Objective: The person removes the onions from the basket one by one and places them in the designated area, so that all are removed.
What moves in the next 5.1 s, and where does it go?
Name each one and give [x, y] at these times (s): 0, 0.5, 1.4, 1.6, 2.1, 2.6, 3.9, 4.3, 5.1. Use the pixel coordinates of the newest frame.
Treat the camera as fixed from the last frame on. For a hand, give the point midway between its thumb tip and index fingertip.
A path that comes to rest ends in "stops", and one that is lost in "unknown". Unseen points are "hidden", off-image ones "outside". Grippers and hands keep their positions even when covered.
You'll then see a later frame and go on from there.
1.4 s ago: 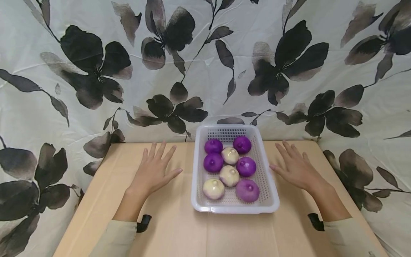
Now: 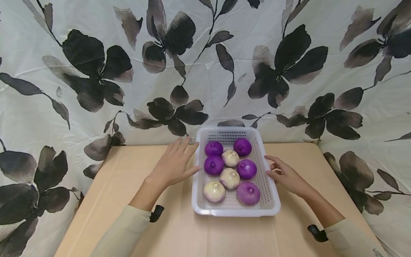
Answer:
small purple onion: [214, 149] [214, 149] [214, 149] [214, 149] [214, 149] [217, 149] [217, 144] [217, 136] [200, 128]
left hand: [198, 155] [209, 147] [221, 137] [218, 138] [219, 143] [218, 147] [219, 142] [217, 133] [200, 123]

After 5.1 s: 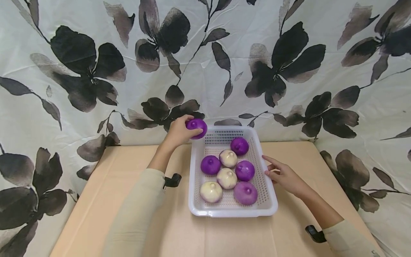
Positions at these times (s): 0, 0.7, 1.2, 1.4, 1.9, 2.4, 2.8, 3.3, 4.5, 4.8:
small purple onion: [196, 128] [173, 140] [171, 149] stops
left hand: [196, 123] [171, 135] [169, 146] [169, 148] [169, 148] [168, 148] [168, 148] [167, 146] [203, 142] [213, 149]

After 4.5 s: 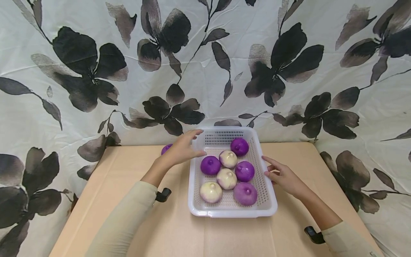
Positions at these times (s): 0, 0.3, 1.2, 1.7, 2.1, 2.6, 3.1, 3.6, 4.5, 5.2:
purple onion: [211, 165] [211, 165] [211, 165] [211, 166] [211, 165] [213, 162] [210, 154] [198, 145] [152, 143] [145, 150]
left hand: [203, 142] [213, 149] [216, 164] [214, 169] [214, 168] [216, 164] [213, 155] [200, 144] [152, 139] [143, 148]

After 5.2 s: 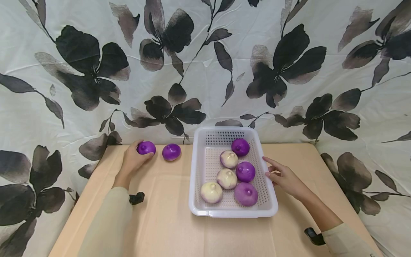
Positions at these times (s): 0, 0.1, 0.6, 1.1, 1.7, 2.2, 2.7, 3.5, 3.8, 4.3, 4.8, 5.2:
left hand: [144, 147] [144, 147] [144, 148] [144, 148] [142, 142] [154, 133] [180, 136] [221, 174] [219, 188] [214, 194] stops

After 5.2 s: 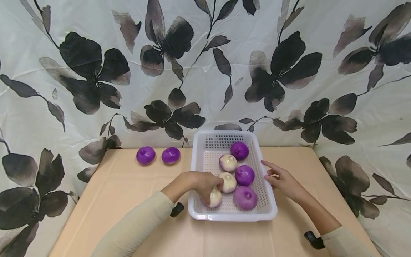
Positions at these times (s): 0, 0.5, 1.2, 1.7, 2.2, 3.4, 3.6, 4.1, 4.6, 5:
cream-white onion: [211, 197] [214, 185] [180, 154] [132, 143] [120, 150] [120, 157] stops
left hand: [213, 200] [213, 187] [180, 155] [131, 141] [116, 147] [117, 155] [117, 156] [116, 156] [115, 154] [119, 147]

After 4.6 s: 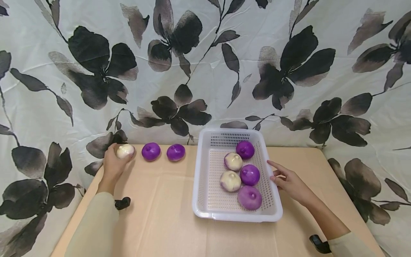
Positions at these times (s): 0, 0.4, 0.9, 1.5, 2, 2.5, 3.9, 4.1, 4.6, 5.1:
cream-white onion: [231, 181] [231, 181] [231, 181] [231, 181] [231, 181] [231, 181] [232, 182] [232, 181] [233, 179] [229, 172]
left hand: [120, 149] [124, 142] [144, 135] [197, 144] [225, 163] [228, 174] [231, 183] [232, 182] [233, 180] [228, 173]

